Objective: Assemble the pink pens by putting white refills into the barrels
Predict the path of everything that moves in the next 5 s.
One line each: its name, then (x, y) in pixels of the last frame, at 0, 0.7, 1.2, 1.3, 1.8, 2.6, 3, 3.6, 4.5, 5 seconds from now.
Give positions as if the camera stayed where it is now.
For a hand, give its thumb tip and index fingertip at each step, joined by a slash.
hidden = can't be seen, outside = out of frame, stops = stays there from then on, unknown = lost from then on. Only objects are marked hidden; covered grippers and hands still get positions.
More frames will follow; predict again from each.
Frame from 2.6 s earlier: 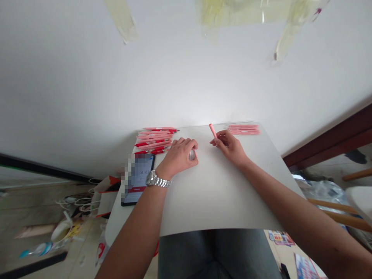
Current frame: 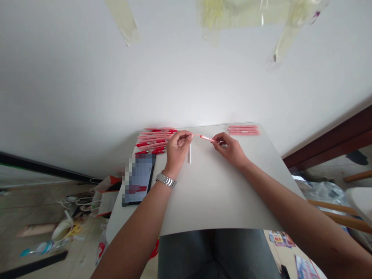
short pink pen grip section: hidden hidden hidden hidden hidden (187, 148) (187, 148) (187, 148) (188, 149) (198, 150)
left hand: (193, 135)/(191, 135) (198, 139)/(198, 137) (198, 140)/(200, 136) (198, 140)/(200, 136) (197, 139)/(200, 135) (182, 139)/(184, 139) (184, 143)/(185, 142) (186, 143)/(188, 144) stops

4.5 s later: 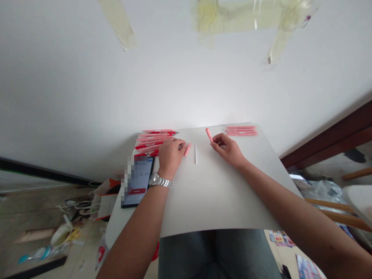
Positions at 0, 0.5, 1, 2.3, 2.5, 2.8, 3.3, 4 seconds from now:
white pen refill: (196, 154) (196, 154) (196, 154) (203, 145) (201, 146) (198, 146) (200, 148) (192, 137)
left hand: (186, 144)/(186, 145) (187, 144)/(189, 144) (189, 144)/(191, 144) (203, 153)/(204, 155) (199, 152)/(201, 153) (196, 150)/(196, 151) (194, 151)/(195, 152) (191, 146)/(190, 146)

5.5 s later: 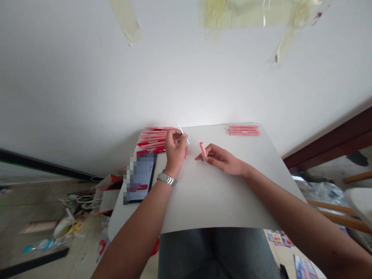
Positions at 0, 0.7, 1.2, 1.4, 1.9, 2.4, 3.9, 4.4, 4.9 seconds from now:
pink pen barrel: (203, 151) (207, 142) (205, 144) (206, 144) (204, 148) (205, 147) (205, 142) stops
white pen refill: (182, 132) (182, 132) (182, 132) (182, 132) (181, 131) (177, 131) (190, 133) (192, 133) (193, 135)
left hand: (186, 135)/(181, 135) (185, 136)/(181, 135) (185, 135)/(181, 135) (185, 136)/(181, 135) (185, 135)/(181, 135) (182, 134)/(177, 134) (198, 138)/(199, 135) (191, 134)/(194, 133) (192, 134)/(194, 134)
right hand: (206, 160)/(206, 159) (208, 150)/(209, 150) (207, 152)/(208, 151) (207, 152)/(210, 151) (206, 156)/(208, 154) (206, 156)/(209, 154) (211, 148)/(212, 147) stops

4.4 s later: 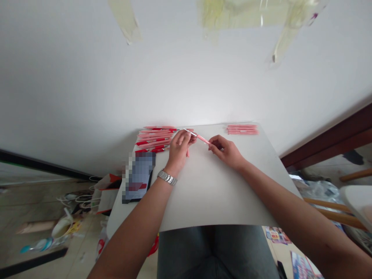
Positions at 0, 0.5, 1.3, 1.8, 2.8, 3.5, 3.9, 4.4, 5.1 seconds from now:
pink pen barrel: (204, 140) (204, 141) (205, 146) (216, 142) (222, 142) (224, 140) (225, 138) (226, 138) (222, 140)
white pen refill: (191, 133) (192, 134) (198, 138) (218, 127) (228, 130) (237, 126) (238, 126) (239, 125) (237, 127)
left hand: (190, 133)/(192, 132) (190, 133)/(193, 133) (198, 138)/(199, 135) (194, 135)/(196, 133) (191, 133)/(196, 134) (194, 148)/(194, 150) (190, 160)/(192, 157) (189, 159)/(189, 162) (207, 138)/(204, 140)
right hand: (210, 146)/(210, 145) (210, 146)/(211, 145) (207, 150)/(206, 149) (214, 140)/(213, 137) (223, 132)/(216, 136) (229, 127)/(222, 126) (240, 121)/(229, 123) (237, 124)/(225, 132) (233, 124)/(221, 130)

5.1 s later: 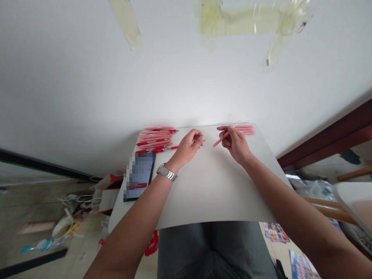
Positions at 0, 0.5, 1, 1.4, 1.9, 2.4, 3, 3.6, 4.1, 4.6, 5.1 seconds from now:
pink pen barrel: (220, 140) (216, 145) (216, 143) (214, 141) (216, 144) (212, 145) stops
white pen refill: (234, 127) (228, 129) (225, 130) (219, 127) (211, 130) (202, 139) stops
left hand: (205, 138)/(203, 140) (209, 144)/(209, 144) (215, 153)/(216, 152) (213, 150)/(215, 149) (197, 137)/(197, 134) (190, 133)/(190, 131) (193, 135)/(193, 132) (192, 135)/(192, 132) (191, 134)/(192, 131) (197, 138)/(198, 135) (199, 139)/(200, 136)
right hand: (230, 124)/(219, 131) (225, 128)/(214, 133) (221, 132)/(209, 134) (215, 137)/(208, 139) (214, 140)/(209, 142) (209, 146)/(207, 148) stops

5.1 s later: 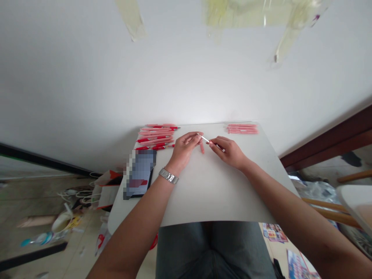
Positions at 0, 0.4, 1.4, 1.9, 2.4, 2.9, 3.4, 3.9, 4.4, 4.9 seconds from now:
white pen refill: (205, 139) (206, 140) (205, 139) (205, 138) (206, 135) (209, 133) (209, 133) (209, 133) (208, 134) (206, 136)
short pink pen grip section: (202, 147) (202, 147) (202, 147) (202, 147) (202, 147) (202, 147) (200, 146) (197, 143) (193, 135) (191, 130)
left hand: (201, 137)/(202, 135) (202, 137)/(203, 136) (200, 135)/(201, 134) (199, 135)/(200, 132) (195, 131)/(196, 130) (202, 144)/(205, 139) (203, 146)/(204, 146) (199, 142)/(203, 141) (193, 131)/(192, 129) (187, 128)/(185, 127)

